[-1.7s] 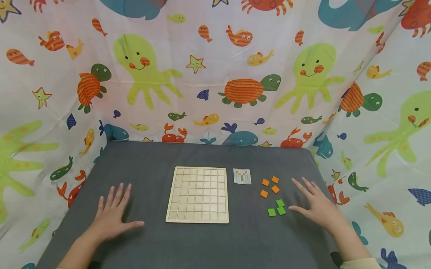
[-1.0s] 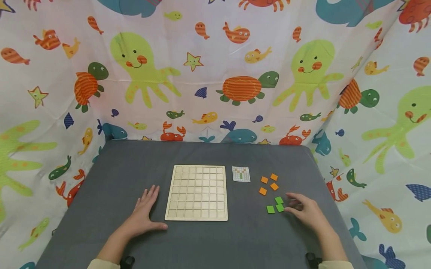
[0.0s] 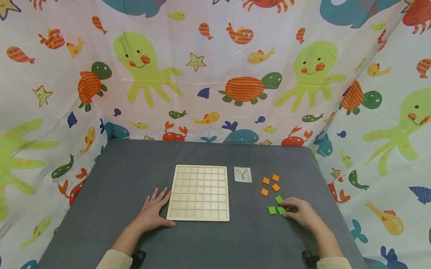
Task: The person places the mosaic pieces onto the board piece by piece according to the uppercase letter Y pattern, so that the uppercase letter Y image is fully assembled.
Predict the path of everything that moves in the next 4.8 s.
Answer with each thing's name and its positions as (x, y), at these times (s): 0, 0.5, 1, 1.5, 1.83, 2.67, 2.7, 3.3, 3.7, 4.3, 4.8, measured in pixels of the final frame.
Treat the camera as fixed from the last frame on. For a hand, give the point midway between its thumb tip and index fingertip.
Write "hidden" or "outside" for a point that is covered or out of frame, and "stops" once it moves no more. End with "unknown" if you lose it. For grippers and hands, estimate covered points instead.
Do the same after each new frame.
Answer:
green square mosaic tile: (281, 210) (282, 206) (278, 200) (273, 197) (268, 196) (256, 193) (255, 193) (243, 192) (238, 192) (230, 193) (221, 195)
right hand: (281, 208) (281, 205) (278, 200) (272, 198) (268, 196) (256, 195) (255, 195) (243, 193) (238, 193) (231, 193) (223, 195)

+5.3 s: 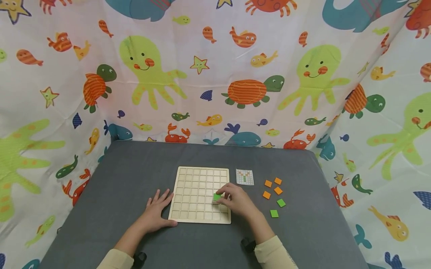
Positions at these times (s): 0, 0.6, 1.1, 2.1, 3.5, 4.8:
green square mosaic tile: (217, 197) (209, 199) (203, 202) (201, 207) stops
right hand: (218, 198) (209, 199) (204, 203) (202, 207) (219, 194) (244, 191)

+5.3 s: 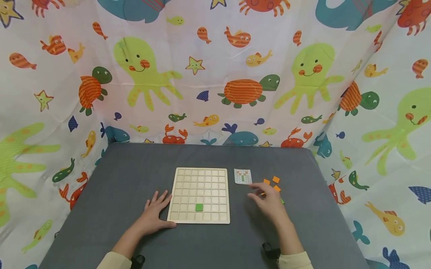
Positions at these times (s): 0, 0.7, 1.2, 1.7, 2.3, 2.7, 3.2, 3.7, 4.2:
green square mosaic tile: (282, 201) (282, 201) (282, 201) (282, 201) (279, 202) (281, 205) (279, 203) (273, 199) (265, 196)
right hand: (250, 190) (268, 192) (277, 193) (282, 196) (278, 203) (280, 205) (279, 204) (274, 200) (265, 197)

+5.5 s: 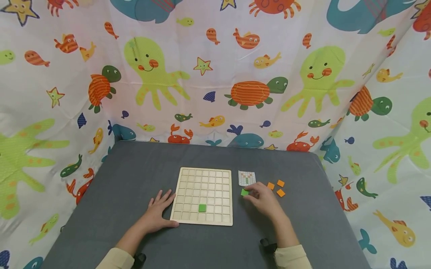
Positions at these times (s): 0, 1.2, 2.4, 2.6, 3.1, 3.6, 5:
green square mosaic tile: (244, 192) (229, 192) (213, 193) (211, 193) (205, 197) (203, 200) (203, 200)
right hand: (245, 193) (228, 193) (214, 193) (212, 193) (206, 197) (205, 199) (207, 195)

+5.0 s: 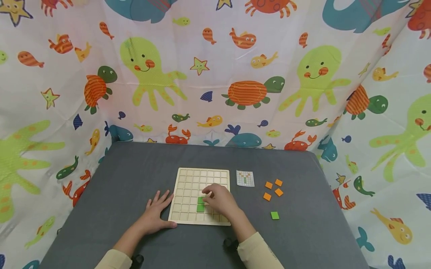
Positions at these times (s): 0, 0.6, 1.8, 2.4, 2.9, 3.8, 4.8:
green square mosaic tile: (275, 215) (275, 215) (275, 215) (275, 215) (275, 215) (268, 211) (245, 195)
right hand: (205, 195) (218, 192) (245, 198) (260, 200) (273, 211) (269, 212) (247, 196)

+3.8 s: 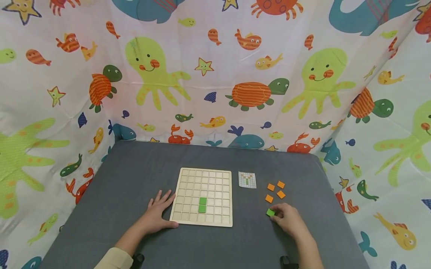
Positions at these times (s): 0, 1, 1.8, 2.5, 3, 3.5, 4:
green square mosaic tile: (270, 213) (247, 197) (234, 192) (223, 191) (215, 190) (207, 190) (204, 192)
right hand: (271, 214) (249, 198) (235, 193) (224, 190) (216, 189) (208, 189) (206, 191)

